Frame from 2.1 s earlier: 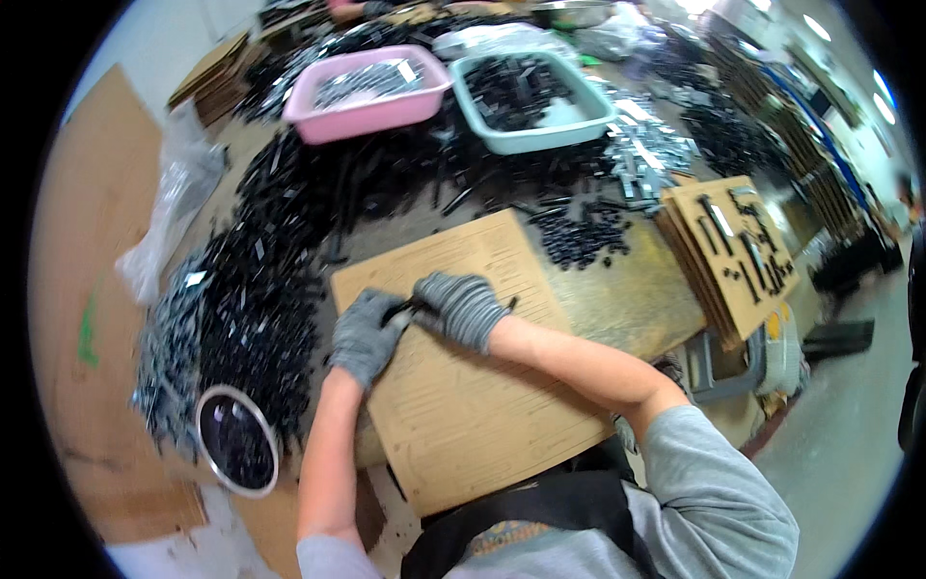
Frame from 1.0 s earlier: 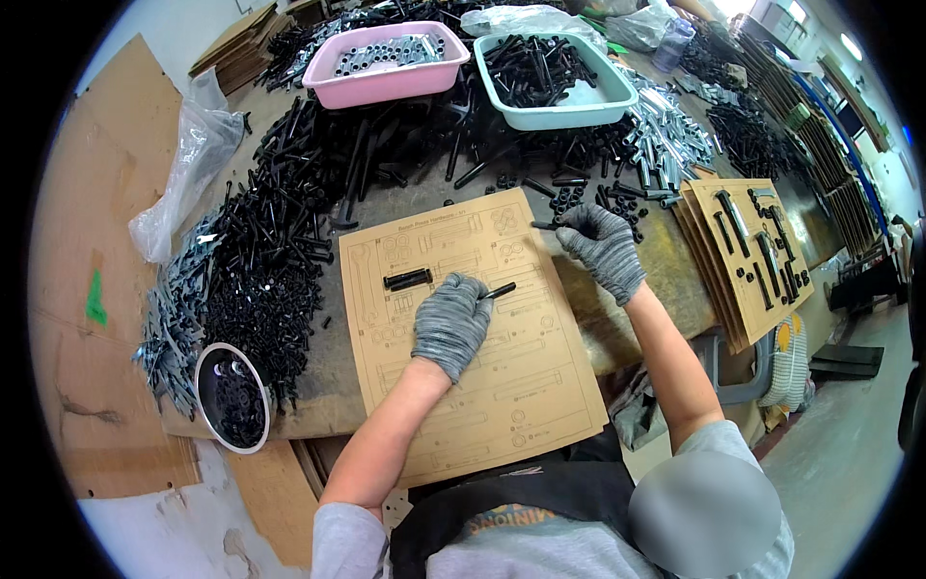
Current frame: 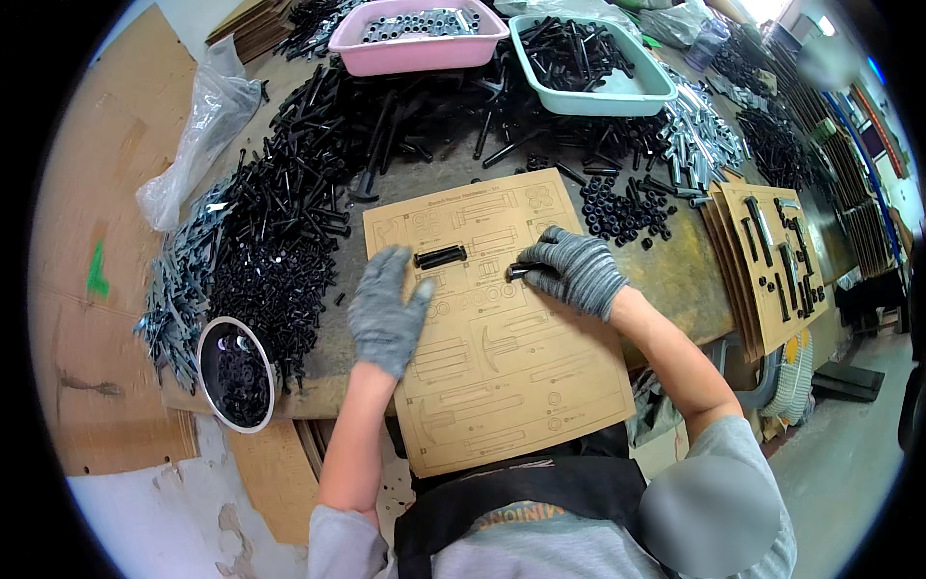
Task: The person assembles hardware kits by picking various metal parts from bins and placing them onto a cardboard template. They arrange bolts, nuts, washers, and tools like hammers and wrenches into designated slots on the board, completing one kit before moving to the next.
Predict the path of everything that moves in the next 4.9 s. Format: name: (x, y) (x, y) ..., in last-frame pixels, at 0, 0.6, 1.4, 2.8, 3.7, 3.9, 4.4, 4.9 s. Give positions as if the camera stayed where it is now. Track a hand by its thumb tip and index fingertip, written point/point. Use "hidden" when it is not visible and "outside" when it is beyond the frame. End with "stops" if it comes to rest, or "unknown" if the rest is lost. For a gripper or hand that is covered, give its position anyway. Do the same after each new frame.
black hex bolt: (521, 274) (480, 246) (492, 242) stops
black hex bolt: (525, 266) (481, 240) (493, 235) stops
left hand: (422, 284)/(401, 253) (452, 265)/(447, 249) (336, 271)/(312, 258) (463, 334)/(457, 321) (499, 290)/(480, 269) (497, 286)/(484, 278) (448, 337)/(436, 323) (486, 288)/(469, 284)
right hand: (529, 276)/(527, 257) (490, 250)/(488, 235) (578, 227)/(578, 209) (481, 265)/(479, 256) (499, 257)/(504, 255) (497, 259)/(503, 256) (500, 308)/(513, 302) (530, 279)/(539, 276)

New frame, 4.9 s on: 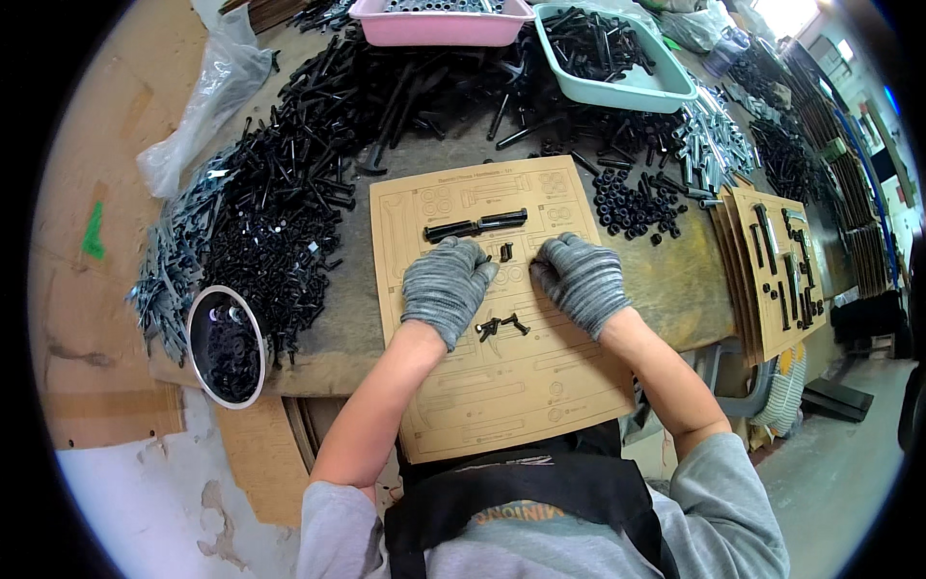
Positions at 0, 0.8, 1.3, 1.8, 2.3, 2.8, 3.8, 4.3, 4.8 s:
handful of small black screws: (501, 327) (501, 327) (501, 327) (499, 322) (449, 263) stops
left hand: (492, 270)/(474, 265) (494, 271)/(481, 256) (499, 260)/(496, 238) (477, 330)/(473, 316) (442, 272)/(433, 265) (488, 333)/(477, 325) (435, 277)/(430, 253) (442, 273)/(440, 251) (437, 278)/(431, 262)
right hand: (537, 264)/(546, 261) (501, 242)/(504, 233) (512, 248)/(511, 236) (526, 330)/(533, 309) (470, 257)/(465, 252) (519, 320)/(522, 308) (450, 251)/(443, 240) (464, 256)/(461, 248) (473, 262)/(471, 254)

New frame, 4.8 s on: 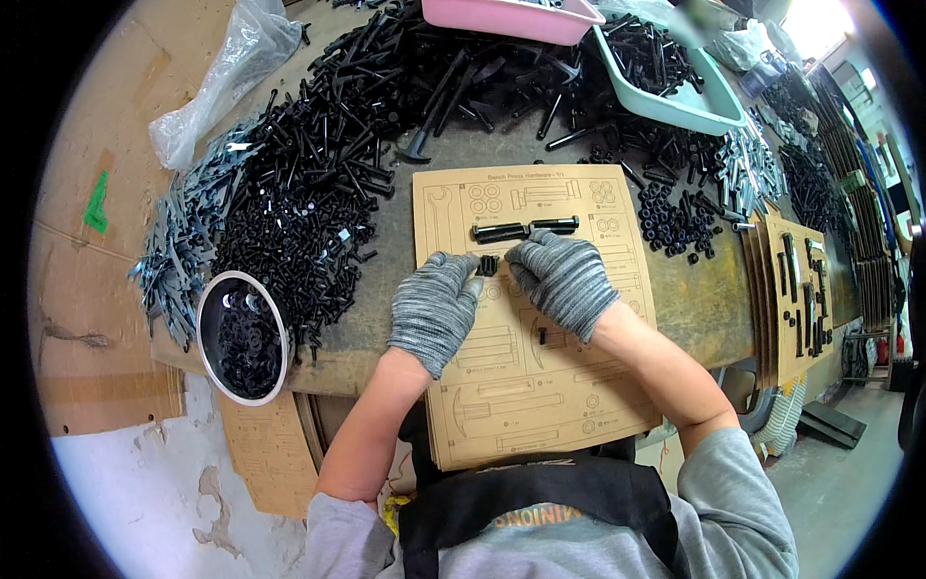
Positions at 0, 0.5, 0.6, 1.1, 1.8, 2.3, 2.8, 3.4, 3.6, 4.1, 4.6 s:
silver wrench: hidden hidden hidden hidden (222, 143) (350, 218) (383, 196) (431, 257) (464, 281) (455, 230) (440, 240)
silver wrench: hidden hidden hidden hidden (204, 151) (303, 196) (325, 213) stops
left hand: (476, 280)/(470, 262) (483, 280)/(470, 264) (441, 266)/(431, 247) (242, 174)/(243, 158) (196, 152)/(201, 147) (298, 196)/(308, 188) (409, 215)/(411, 186) (420, 230)/(455, 226) (448, 267)/(485, 274) (420, 272)/(416, 252) (459, 275)/(437, 273)
right hand: (514, 266)/(513, 257) (547, 346)/(547, 326) (526, 339)/(519, 318) (411, 345)/(410, 333) (408, 314)/(413, 296) (386, 228)/(383, 219) (435, 219)/(433, 209) (493, 273)/(493, 245) (472, 265)/(480, 212) (460, 187)/(458, 184) (439, 204)/(436, 194)

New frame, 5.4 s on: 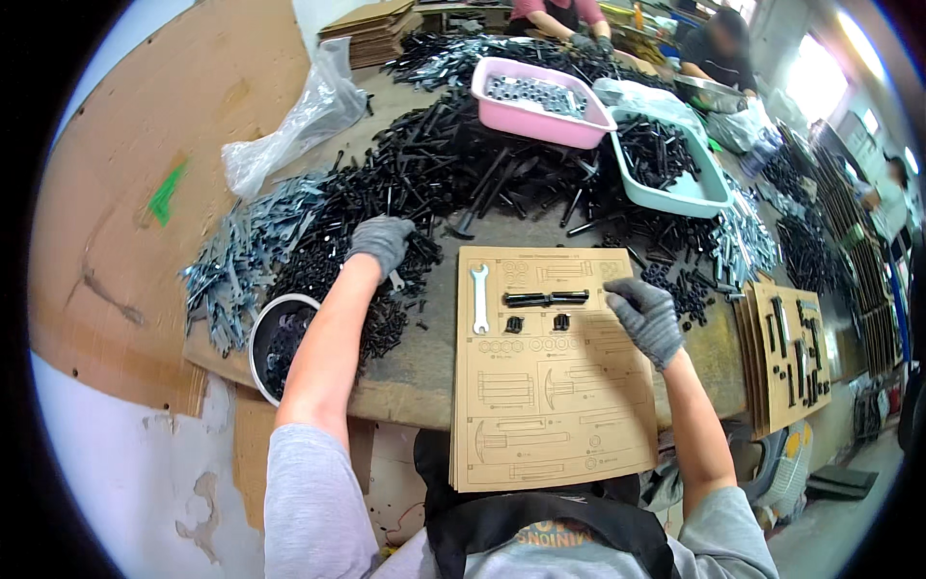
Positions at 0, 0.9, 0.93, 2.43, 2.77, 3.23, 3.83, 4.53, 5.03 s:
thick black bolt: hidden (615, 285) (620, 292) (612, 317) stops
slim black bolt: hidden hidden hidden hidden (595, 314) (626, 345) (618, 348) stops
left hand: (403, 242)/(408, 228) (610, 292)/(610, 267) (612, 294)/(614, 268) (419, 237)/(411, 228) (559, 321)/(561, 312) (601, 351)/(604, 346) (397, 236)/(403, 231) (398, 236)/(395, 222) (514, 473)/(519, 457)
right hand: (612, 298)/(611, 288) (610, 313)/(605, 304) (618, 317)/(615, 306) (646, 325)/(648, 316) (650, 326)/(646, 318) (632, 353)/(639, 337) (651, 336)/(652, 326) (660, 321)/(656, 316) (545, 476)/(542, 455)

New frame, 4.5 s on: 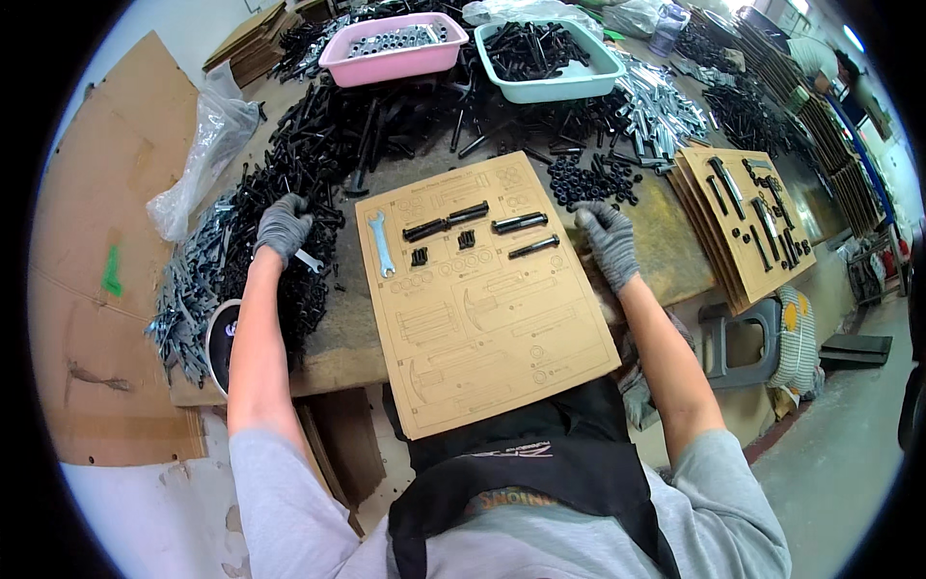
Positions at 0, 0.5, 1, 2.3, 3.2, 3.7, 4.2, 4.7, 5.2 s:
black T-handle pin: hidden hidden hidden hidden hidden hidden (430, 213) (499, 307) (504, 299)
left hand: (305, 218)/(300, 207) (465, 407)/(463, 388) (417, 412)/(414, 398) (362, 300)/(362, 307) (350, 296)/(347, 297) (375, 172)/(357, 164) (409, 244)/(411, 230) (468, 278)/(459, 277) (391, 138)/(375, 125)
right hand: (580, 212)/(576, 208) (496, 402)/(487, 381) (506, 405)/(502, 394) (415, 64)/(428, 58) (517, 292)/(516, 282) (529, 292)/(525, 273) (570, 267)/(562, 247) (540, 305)/(532, 294) (579, 304)/(577, 292)

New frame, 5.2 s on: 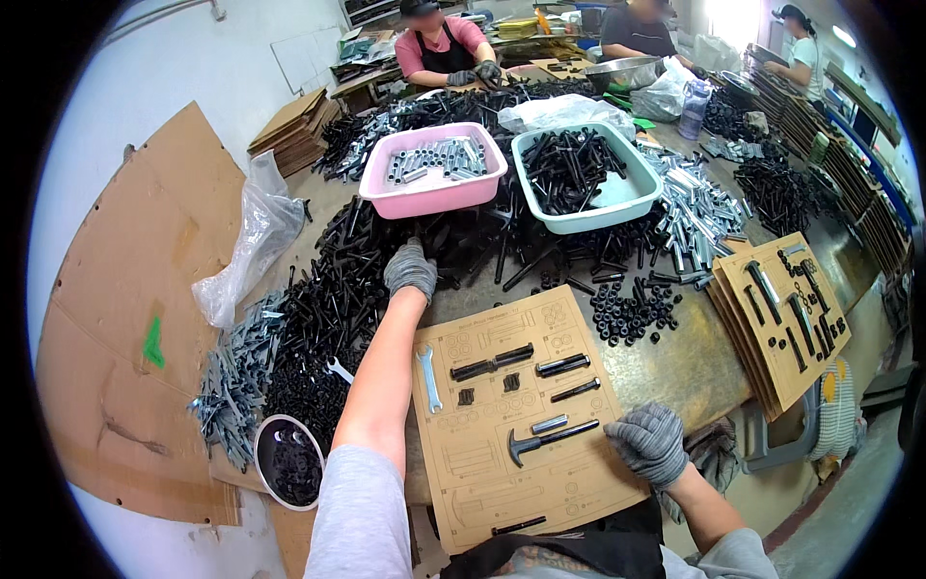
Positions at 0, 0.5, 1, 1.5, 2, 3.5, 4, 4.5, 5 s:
black T-handle pin: hidden (430, 373) (488, 499) stops
left hand: (431, 260)/(415, 245) (427, 368)/(421, 355) (445, 514)/(435, 491) (469, 529)/(454, 497) (294, 454)/(275, 439) (440, 330)/(446, 322) (443, 333)/(446, 324) (452, 341)/(447, 336) (522, 410)/(514, 402)
right hand: (614, 437)/(612, 429) (564, 412)/(555, 394) (526, 497)/(523, 485) (594, 421)/(587, 409) (627, 389)/(621, 379) (503, 338)/(494, 330) (481, 346)/(473, 343) (484, 335)/(476, 331) (481, 330)/(470, 326)

